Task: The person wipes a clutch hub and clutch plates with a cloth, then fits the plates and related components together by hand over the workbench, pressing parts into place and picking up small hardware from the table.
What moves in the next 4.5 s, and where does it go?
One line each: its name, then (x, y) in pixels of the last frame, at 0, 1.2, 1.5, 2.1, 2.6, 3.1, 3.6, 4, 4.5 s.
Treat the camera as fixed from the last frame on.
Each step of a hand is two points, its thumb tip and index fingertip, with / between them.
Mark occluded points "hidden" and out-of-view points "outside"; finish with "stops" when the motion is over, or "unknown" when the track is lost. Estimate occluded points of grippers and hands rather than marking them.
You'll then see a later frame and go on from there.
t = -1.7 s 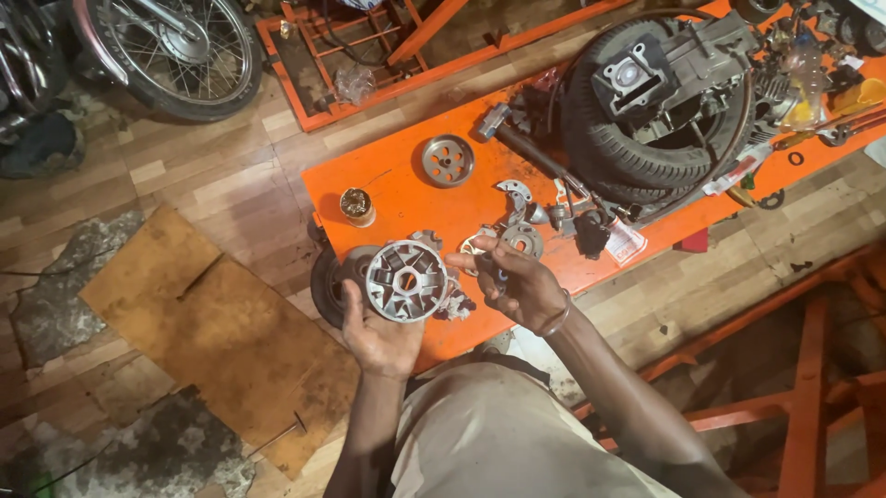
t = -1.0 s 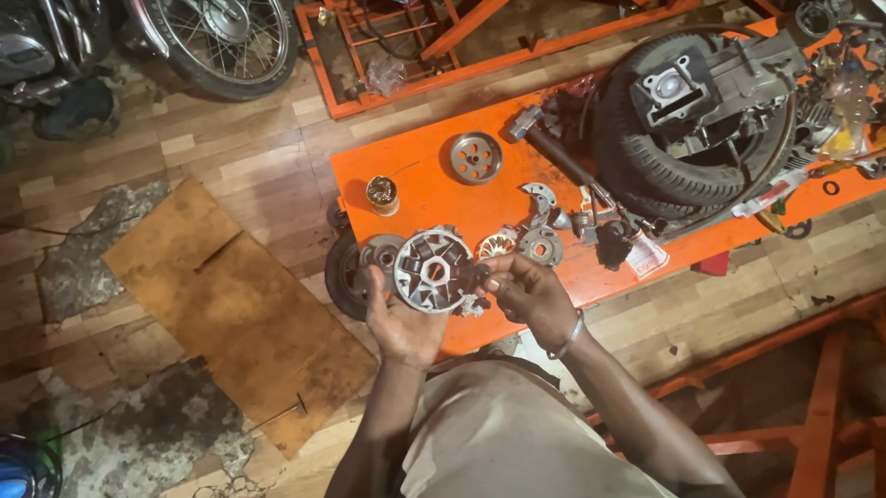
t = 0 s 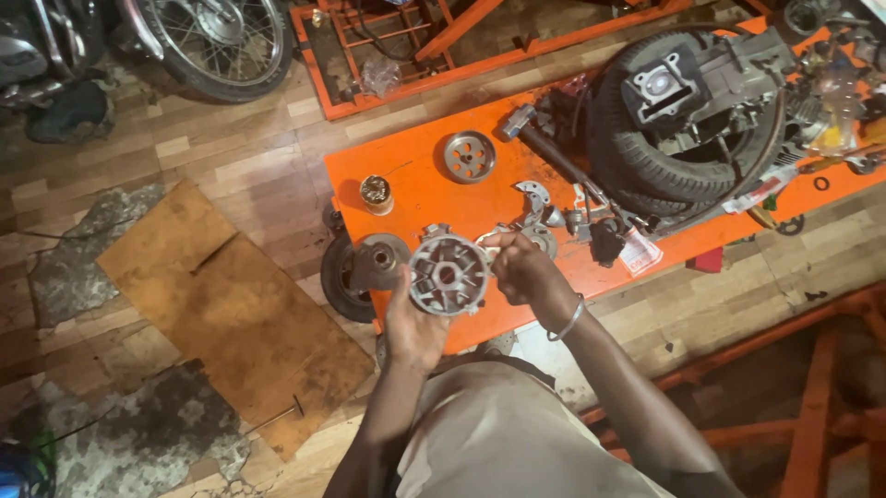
round silver variator hub with roller slots: (448, 275) (436, 272) (438, 274) (443, 279) (419, 271) (430, 270) (431, 274) (442, 304) (422, 188)
left hand: (400, 272)/(431, 253) (388, 276)/(419, 252) (390, 279)/(419, 253) (397, 280)/(415, 262) (378, 277)/(395, 259) (387, 276)/(405, 257) (385, 276)/(404, 253) (401, 302)/(418, 299) (349, 393)/(355, 391)
right hand: (503, 253)/(490, 256) (468, 293)/(470, 265) (464, 300)/(468, 261) (509, 240)/(491, 237) (515, 264)/(495, 239) (469, 292)/(467, 248) (457, 291)/(458, 249) (435, 328)/(439, 267) (411, 206)/(433, 167)

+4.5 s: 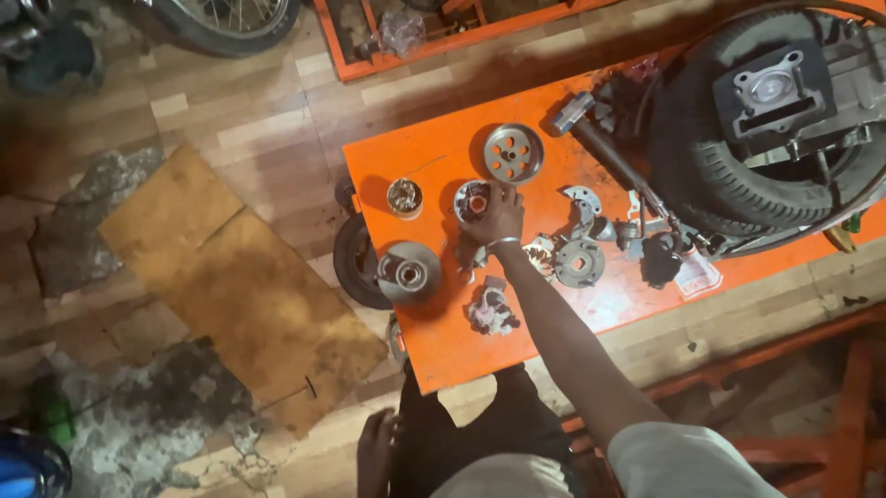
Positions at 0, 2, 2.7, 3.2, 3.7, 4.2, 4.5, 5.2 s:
right hand: (464, 223)/(490, 181) outside outside outside (764, 384)/(766, 358) (524, 310)/(520, 277) (518, 290)/(515, 259) (465, 326)/(455, 299)

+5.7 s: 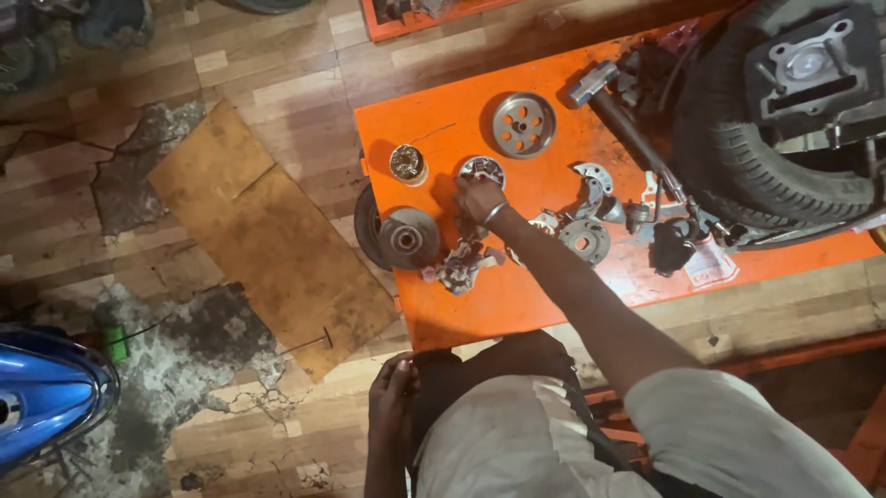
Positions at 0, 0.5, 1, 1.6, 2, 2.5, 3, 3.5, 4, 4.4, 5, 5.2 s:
notched grey metal ramp plate: (471, 225) (466, 225) (491, 272) (547, 359) (554, 388) (568, 413) (452, 347) (482, 363) (482, 367) (486, 368) (487, 375) (473, 372)
left hand: (404, 363)/(410, 356) (406, 360)/(413, 352) (413, 293)/(417, 281) (503, 309)/(503, 296) (535, 339)/(526, 307) (542, 355)/(537, 331) (439, 305)/(438, 287) (445, 313)/(443, 291) (468, 318)/(455, 301) (467, 324)/(449, 309) (467, 328)/(448, 311) (458, 326)/(431, 314)
right hand: (456, 197)/(458, 192) (470, 223)/(495, 214) (493, 275)/(503, 247) (530, 329)/(537, 294) (550, 335)/(541, 301) (562, 349)/(555, 316) (548, 349)/(534, 318) (488, 344)/(486, 317) (550, 318)/(521, 311) (524, 337)/(525, 322) (518, 355)/(517, 348) (507, 333)/(504, 339)

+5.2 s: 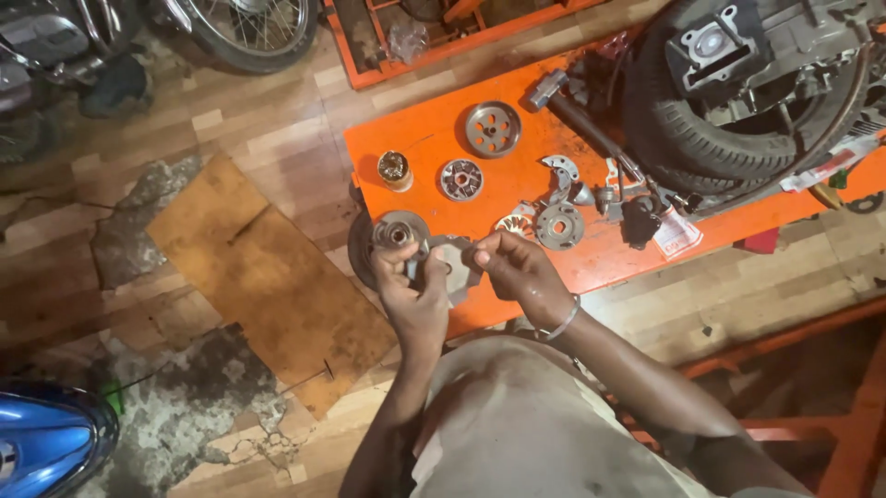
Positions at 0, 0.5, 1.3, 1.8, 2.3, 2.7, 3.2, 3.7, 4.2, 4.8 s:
round silver variator hub with roller slots: (461, 180) (461, 180) (461, 180) (461, 180) (461, 180) (461, 180) (458, 160) (400, 151) (353, 222) (271, 267)
notched grey metal ramp plate: (447, 268) (428, 283) (410, 287) (435, 305) (475, 270) (527, 197) (525, 222) (443, 215) (445, 229) (396, 239)
left hand: (438, 256)/(414, 247) (428, 275)/(435, 242) (411, 285)/(412, 246) (425, 279)/(449, 253) (423, 257)/(450, 249) (457, 212)/(464, 220) (455, 178)/(456, 187) (429, 199)/(434, 200) (390, 266)/(404, 255) (353, 295)/(371, 282)
right hand: (479, 258)/(478, 266) (504, 257)/(497, 246) (474, 300)/(467, 271) (478, 346)/(470, 251) (479, 314)/(478, 248) (566, 257)/(544, 226) (559, 268)/(566, 244) (486, 263)/(486, 238) (472, 280)/(476, 242) (448, 186)/(435, 169)

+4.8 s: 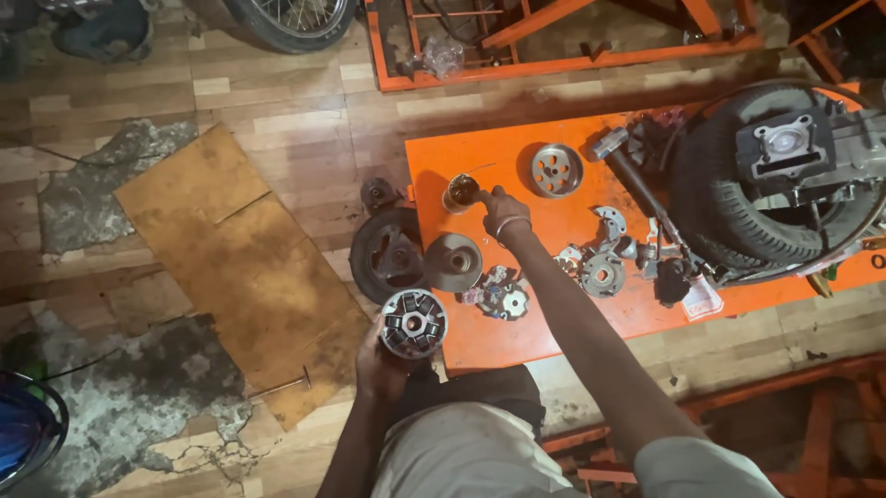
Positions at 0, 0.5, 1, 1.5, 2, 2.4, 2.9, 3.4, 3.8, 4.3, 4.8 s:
round silver variator hub with roller slots: (413, 324) (390, 321) (414, 302) (469, 353) (464, 371) (524, 372) hidden (588, 426) (554, 399) (503, 349) hidden
left hand: (378, 317)/(399, 305) (376, 317)/(395, 302) (389, 289)/(415, 276) (427, 289)/(449, 272) (435, 288)/(457, 268) (455, 300)/(468, 254) (454, 319)/(470, 260) (444, 321)/(457, 275) (442, 320)/(461, 280) (422, 303)/(444, 277) (430, 309)/(447, 263)
right hand: (487, 216)/(477, 196) (487, 224)/(479, 207) (517, 264)/(490, 243) (520, 300)/(471, 280) (503, 304)/(477, 286) (534, 315)/(477, 299) (583, 313)/(516, 288) (572, 302)/(519, 284) (529, 301)/(504, 282) (536, 355)/(501, 321) (520, 350)/(491, 325)

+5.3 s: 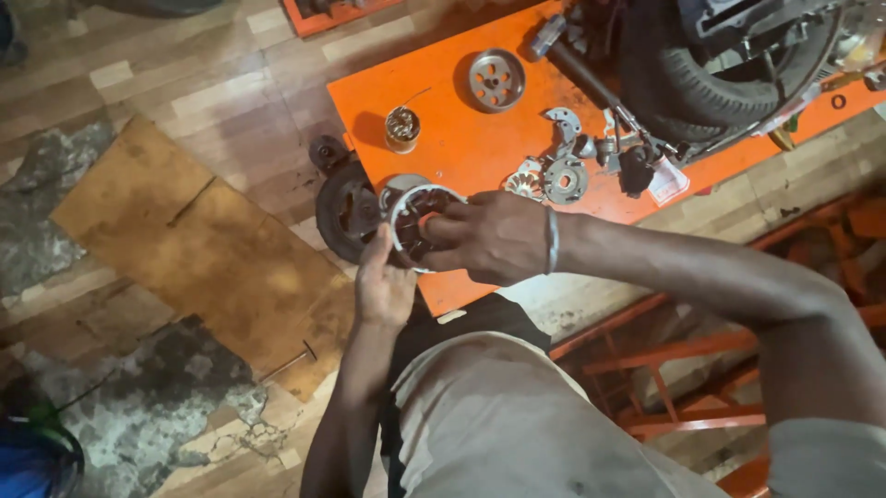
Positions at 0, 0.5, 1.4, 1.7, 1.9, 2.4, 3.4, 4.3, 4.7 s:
round silver variator hub with roller slots: (426, 227) (391, 225) (402, 212) (414, 215) (405, 219) (473, 217) (457, 236) (460, 224) (458, 244)
notched grey metal ramp plate: (480, 199) (486, 187) (494, 177) (494, 183) (507, 181) (562, 196) (429, 247) (441, 226) (448, 245)
left hand: (380, 231)/(398, 216) (341, 235)/(362, 218) (356, 218)/(373, 204) (368, 217)/(392, 198) (362, 223)/(386, 203) (436, 224)/(447, 191) (403, 251)/(443, 204) (404, 243)/(436, 212) (445, 256)/(447, 213)
right hand: (468, 266)/(426, 256) (452, 206)/(469, 187) (472, 216)/(486, 192) (478, 217)/(485, 194) (490, 219)/(498, 197) (522, 267)/(527, 227) (469, 289)/(476, 245) (461, 276)/(472, 230) (485, 265)/(499, 208)

